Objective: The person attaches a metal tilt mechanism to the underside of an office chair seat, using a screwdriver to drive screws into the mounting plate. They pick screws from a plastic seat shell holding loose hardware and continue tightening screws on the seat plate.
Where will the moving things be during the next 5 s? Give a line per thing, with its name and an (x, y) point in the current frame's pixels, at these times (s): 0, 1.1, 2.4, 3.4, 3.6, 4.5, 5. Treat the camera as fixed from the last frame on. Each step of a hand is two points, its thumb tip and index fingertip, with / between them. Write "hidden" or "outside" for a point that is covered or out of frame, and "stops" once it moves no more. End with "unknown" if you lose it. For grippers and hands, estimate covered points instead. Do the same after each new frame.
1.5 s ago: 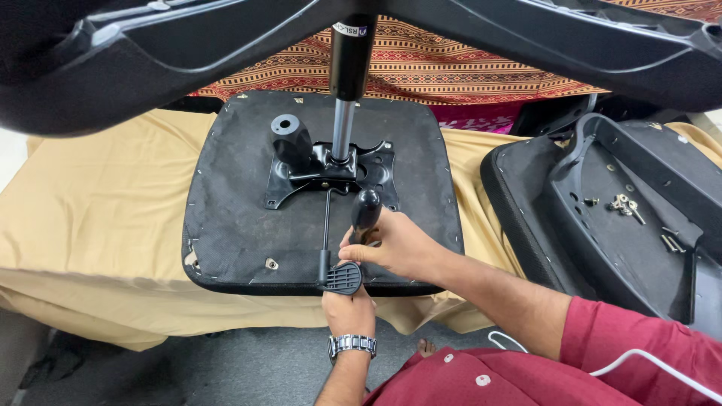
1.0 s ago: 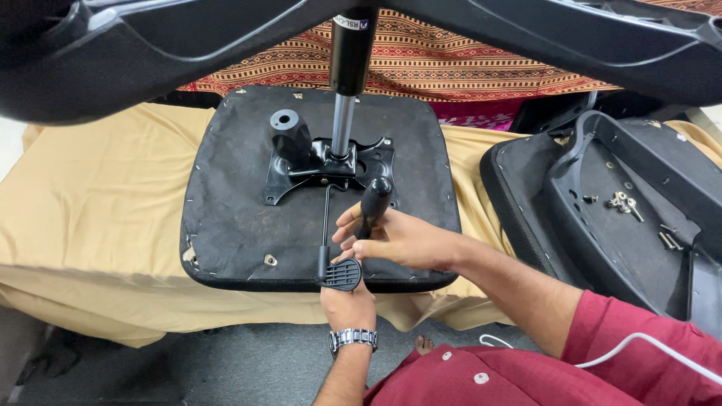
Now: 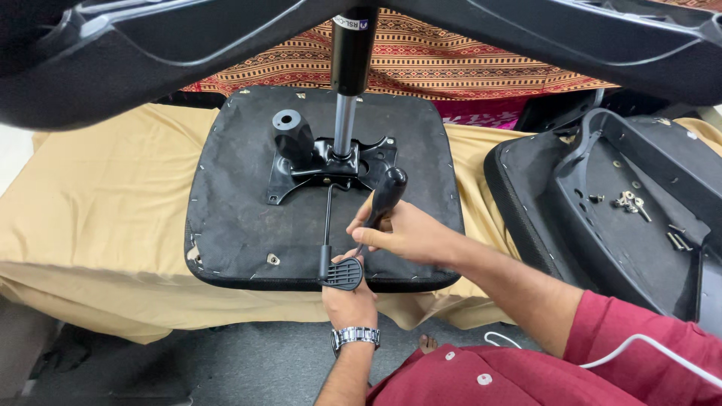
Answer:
black-handled screwdriver: (379, 209) (364, 217) (378, 221) (361, 214) stops
right hand: (356, 236)/(354, 227) (352, 249)/(341, 237) (349, 249)/(353, 238) (348, 241)/(349, 225) (350, 238)/(340, 225) (347, 242)/(347, 231) (350, 242)/(344, 232)

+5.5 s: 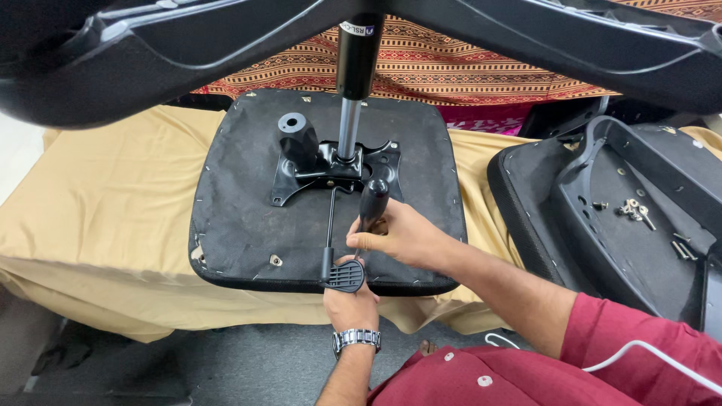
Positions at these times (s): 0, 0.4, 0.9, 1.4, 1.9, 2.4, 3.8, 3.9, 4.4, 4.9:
black-handled screwdriver: (369, 214) (369, 220) (362, 221) (371, 222) (370, 226) (362, 225) (347, 233) (353, 229) (342, 232) (342, 229)
left hand: (362, 261)/(362, 261) (361, 262)/(362, 257) (359, 265)/(360, 259) (360, 261)/(363, 259) (362, 263)/(362, 260) (360, 264)/(362, 261) (356, 265)/(353, 267) (356, 266)/(353, 267) (356, 269)/(351, 273) (349, 272)/(348, 259)
right hand: (355, 242)/(356, 228) (353, 249)/(350, 235) (355, 249)/(349, 235) (352, 251)/(352, 241) (354, 254)/(349, 246) (352, 254)/(345, 236) (346, 260)/(343, 240) (343, 260)/(350, 235) (343, 260)/(339, 235) (353, 249)/(332, 235)

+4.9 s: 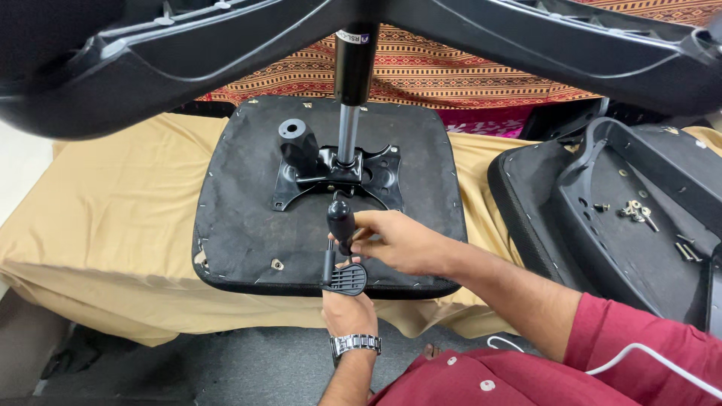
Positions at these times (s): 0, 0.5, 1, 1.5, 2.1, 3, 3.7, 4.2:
black-handled screwdriver: (343, 230) (342, 232) (339, 238) (345, 247) (344, 237) (354, 227) (363, 238) (352, 235)
right hand: (354, 251)/(333, 236) (355, 248)/(337, 241) (342, 265)/(344, 240) (344, 275)/(341, 256) (344, 263)/(337, 251) (354, 250)/(347, 237) (347, 266)/(350, 240) (346, 264)/(341, 240)

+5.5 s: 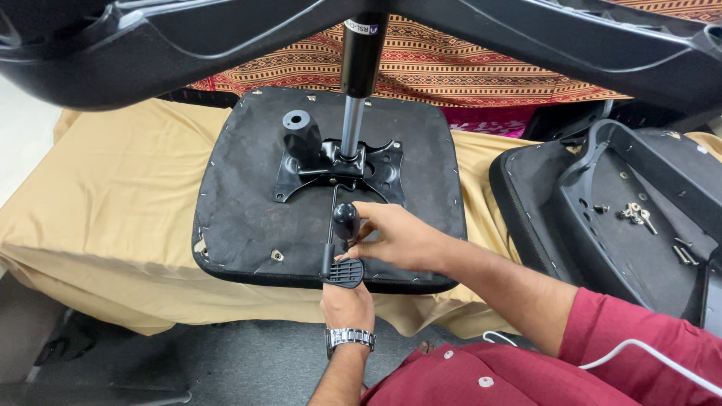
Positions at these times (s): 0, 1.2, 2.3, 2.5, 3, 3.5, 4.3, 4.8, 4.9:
black-handled screwdriver: (346, 230) (364, 232) (361, 234) (362, 233) (357, 237) (361, 234) (425, 217) (526, 267) (551, 268)
left hand: (350, 267)/(344, 261) (359, 262)/(348, 256) (358, 262)/(347, 256) (354, 261)/(348, 259) (357, 264)/(347, 256) (356, 263)/(350, 265) (367, 267)/(369, 251) (500, 271)/(497, 264) (530, 271)/(525, 265)
right hand: (345, 259)/(341, 229) (347, 264)/(353, 245) (345, 264)/(348, 244) (351, 265)/(349, 243) (346, 266)/(347, 246) (339, 266)/(353, 239) (403, 215)/(409, 222) (502, 264)/(498, 264) (526, 265)/(522, 264)

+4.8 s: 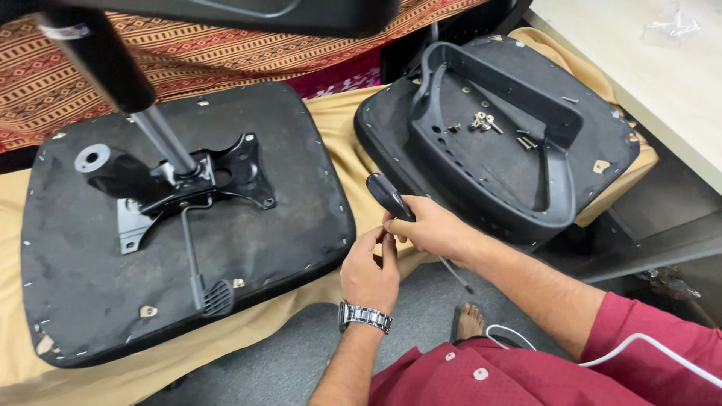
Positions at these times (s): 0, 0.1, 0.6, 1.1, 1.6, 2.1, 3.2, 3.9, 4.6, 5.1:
black-handled screwdriver: (411, 221) (433, 214) (513, 167) (518, 167) (490, 152) (350, 237) (183, 273) (197, 286) (198, 290) (142, 242)
long silver screw: hidden hidden hidden hidden hidden (322, 253) (161, 295) hidden hidden (167, 298)
left hand: (387, 234)/(386, 228) (414, 225)/(410, 219) (502, 181)/(499, 179) (522, 176)/(518, 179) (488, 175)/(481, 177) (342, 264)/(339, 269) (154, 304)/(154, 294) (175, 303)/(165, 286) (175, 305)/(166, 289) (167, 305)/(164, 294)
right hand: (387, 227)/(387, 227) (409, 219)/(407, 219) (495, 172)/(491, 170) (514, 173)/(508, 156) (469, 160)/(468, 160) (326, 252)/(324, 247) (164, 296)/(170, 291) (172, 293)/(178, 302) (170, 299)/(181, 293) (122, 245)/(144, 228)

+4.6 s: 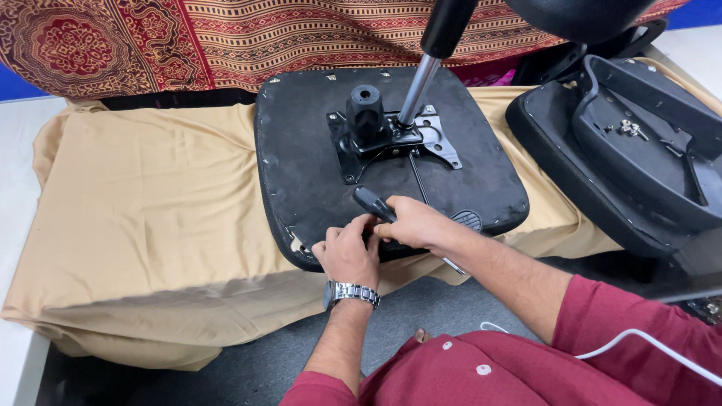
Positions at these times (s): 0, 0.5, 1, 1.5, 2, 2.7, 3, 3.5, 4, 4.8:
black-handled screwdriver: (399, 223) (411, 163) (409, 165) (400, 171) (397, 172) (392, 184) (409, 178) (403, 176) (399, 182) (386, 181)
right hand: (375, 228)/(378, 226) (403, 161)/(405, 154) (398, 168)/(401, 157) (382, 184)/(382, 174) (383, 190)/(382, 175) (377, 202)/(367, 187) (382, 192)/(380, 182) (386, 199)/(377, 186) (381, 199)/(377, 185) (374, 200)/(368, 189)

